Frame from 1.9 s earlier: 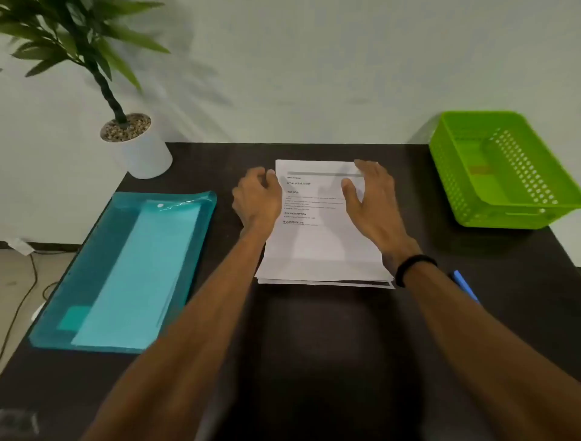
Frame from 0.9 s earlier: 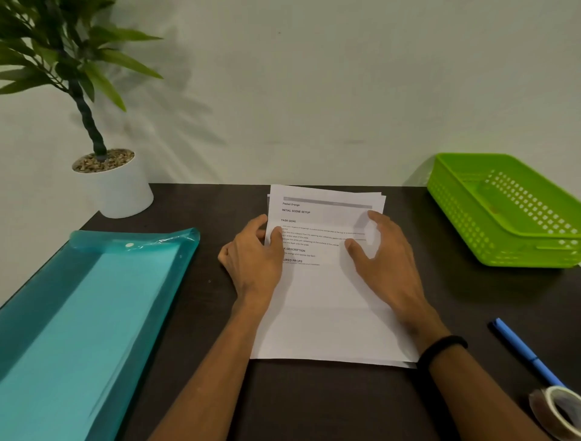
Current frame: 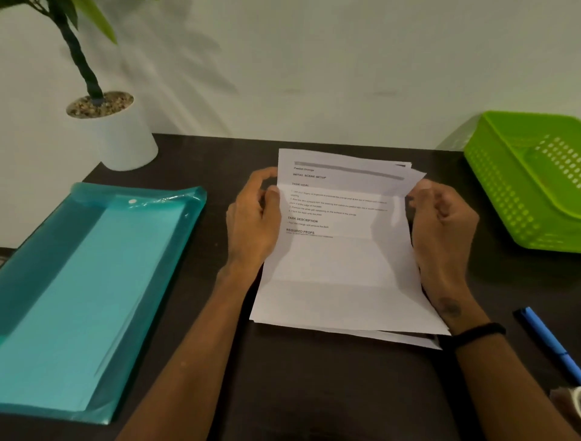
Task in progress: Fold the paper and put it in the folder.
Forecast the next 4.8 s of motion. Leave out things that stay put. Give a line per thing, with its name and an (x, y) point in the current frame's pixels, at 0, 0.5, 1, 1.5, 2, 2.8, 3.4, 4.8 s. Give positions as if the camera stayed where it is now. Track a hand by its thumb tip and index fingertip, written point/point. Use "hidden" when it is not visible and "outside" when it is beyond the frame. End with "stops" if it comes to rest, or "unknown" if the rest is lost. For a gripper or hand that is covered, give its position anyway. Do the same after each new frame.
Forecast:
left hand: (274, 186)/(275, 170) (259, 160)/(286, 172) (270, 169)/(283, 176) (267, 180)/(280, 185) (276, 168)/(290, 178) (291, 195)/(275, 161) (299, 190)/(284, 163) (296, 187)/(292, 185)
right hand: (425, 185)/(413, 192) (410, 184)/(404, 191) (409, 188)/(406, 193) (443, 170)/(418, 185) (452, 171)/(424, 181) (408, 179)/(426, 173) (384, 198)/(383, 188) (389, 191)/(388, 192)

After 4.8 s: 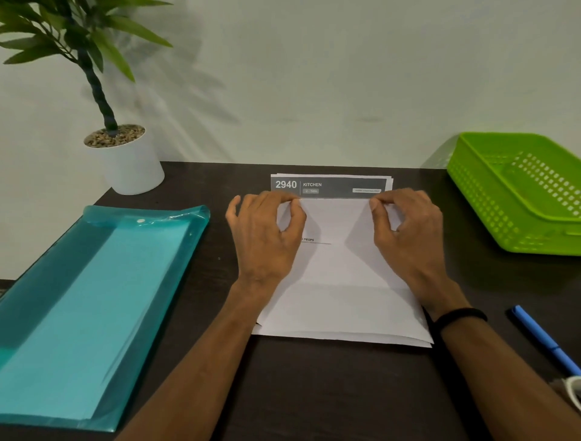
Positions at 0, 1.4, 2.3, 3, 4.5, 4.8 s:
white printed paper sheet: (338, 262) (338, 241) (332, 240) stops
left hand: (293, 200)/(289, 199) (271, 203)/(281, 195) (289, 204)/(280, 190) (312, 210)/(312, 204) (270, 196)/(274, 195) (268, 194)/(271, 194)
right hand: (378, 202)/(377, 203) (385, 206)/(384, 196) (367, 210)/(380, 190) (357, 216)/(365, 210) (370, 207)/(369, 203) (382, 206)/(368, 202)

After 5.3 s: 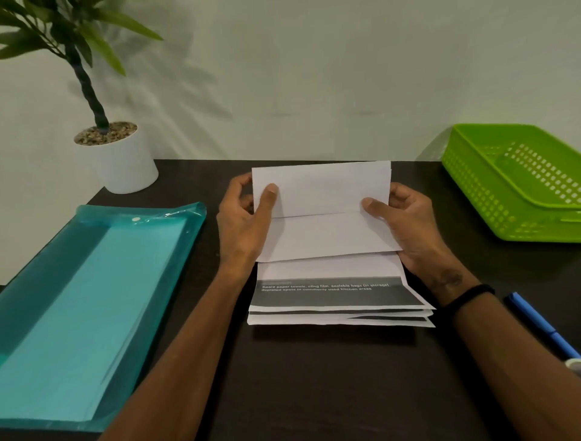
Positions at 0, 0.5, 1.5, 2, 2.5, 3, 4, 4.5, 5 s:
white printed paper sheet: (324, 212) (327, 198) (327, 209) (333, 210) (327, 213) (324, 200) (302, 249) stops
teal plastic folder: (86, 309) (86, 309) (86, 309) (86, 309) (86, 309) (86, 309) (86, 309) (96, 320) (109, 319)
left hand: (272, 186)/(259, 178) (268, 196)/(273, 189) (276, 189)/(255, 163) (312, 205)/(312, 198) (309, 207)/(309, 201) (256, 184)/(257, 180) (136, 232)/(137, 240) (137, 231)/(132, 215) (140, 232)/(84, 190)
right hand: (364, 202)/(368, 190) (370, 201)/(373, 186) (361, 203)/(369, 190) (354, 210)/(357, 202) (342, 206)/(343, 203) (377, 182)/(377, 184) (336, 201)/(348, 188) (170, 254)/(171, 246) (165, 215)/(164, 214)

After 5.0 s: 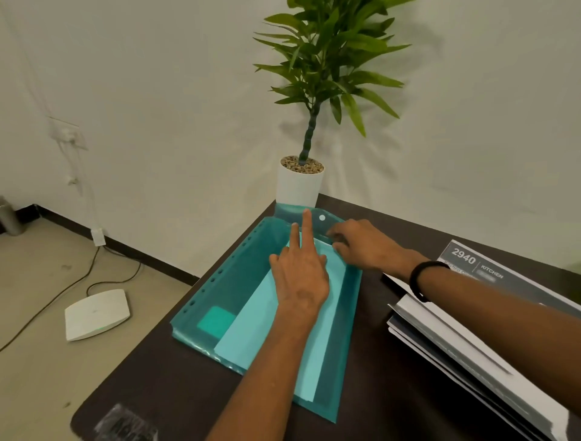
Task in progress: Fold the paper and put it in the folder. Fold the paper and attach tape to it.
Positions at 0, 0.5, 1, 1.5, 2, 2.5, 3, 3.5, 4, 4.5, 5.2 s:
white envelope: (277, 318) (277, 318) (277, 318) (277, 318) (277, 318) (277, 318) (277, 318) (289, 295) (353, 180) (476, 187) (478, 281)
teal plastic folder: (274, 314) (276, 311) (275, 311) (273, 306) (278, 287) (264, 298) (270, 299) stops
left hand: (322, 251)/(304, 207) (326, 249)/(294, 202) (322, 243)/(292, 202) (317, 235)/(288, 200) (313, 237)/(290, 205) (315, 235)/(289, 203) (320, 234)/(286, 201) (322, 232)/(288, 201) (322, 238)/(295, 209) (377, 211)/(360, 207) (500, 309)/(483, 288)
right hand: (340, 244)/(332, 241) (328, 238)/(323, 241) (324, 232)/(319, 231) (321, 230)/(319, 229) (307, 231)/(312, 236) (303, 231)/(294, 229) (304, 222)/(296, 223) (310, 223)/(304, 219) (373, 126)/(359, 120) (541, 167)/(547, 147) (536, 300)/(546, 298)

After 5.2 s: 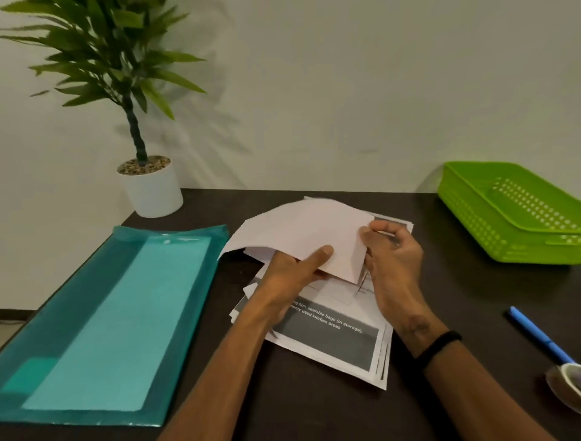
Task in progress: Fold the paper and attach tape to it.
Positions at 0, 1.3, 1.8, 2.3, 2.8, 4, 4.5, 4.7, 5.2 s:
white envelope: (300, 232) (307, 218) (335, 226) (292, 238) (263, 241) (267, 226) (266, 219) (282, 223) (292, 256)
left hand: (330, 249)/(322, 235) (301, 235)/(296, 225) (285, 231)/(281, 227) (340, 245)/(312, 231) (316, 237)/(304, 225) (317, 240)/(305, 223) (327, 244)/(311, 232) (325, 244)/(314, 234) (455, 323)/(421, 317)
right hand: (364, 230)/(372, 225) (362, 225)/(376, 209) (409, 235)/(417, 215) (363, 231)/(371, 217) (341, 251)/(345, 229) (355, 237)/(352, 238) (360, 229)/(362, 229) (366, 229)/(369, 228) (365, 238)/(362, 230)

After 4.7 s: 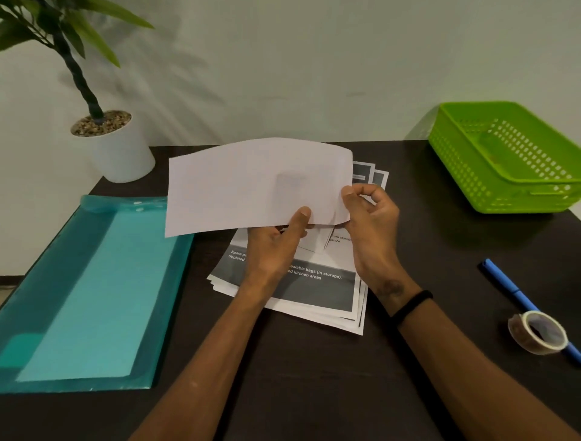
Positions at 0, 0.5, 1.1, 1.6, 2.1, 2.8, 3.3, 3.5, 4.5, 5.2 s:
white printed paper sheet: (310, 238) (310, 238) (310, 238) (310, 238) (310, 238) (310, 238) (304, 204) (348, 142) (351, 163) (328, 186)
white envelope: (260, 185) (273, 218) (287, 211) (303, 211) (276, 194) (205, 176) (217, 182) (209, 181) (193, 186) (232, 195)
left hand: (302, 206)/(292, 196) (425, 286)/(393, 280) (322, 246)/(281, 165) (344, 245)/(331, 177) (295, 221)/(288, 150) (218, 187)/(189, 128) (243, 199)/(210, 139) (239, 196)/(196, 137) (237, 199)/(199, 139) (262, 220)/(245, 151)
right hand: (346, 188)/(349, 187) (345, 197)/(343, 189) (340, 203)/(339, 182) (366, 217)/(354, 187) (343, 207)/(345, 183) (303, 251)/(324, 210) (339, 199)/(340, 193) (385, 180)/(389, 170) (408, 177)/(401, 172) (366, 178)/(379, 174)

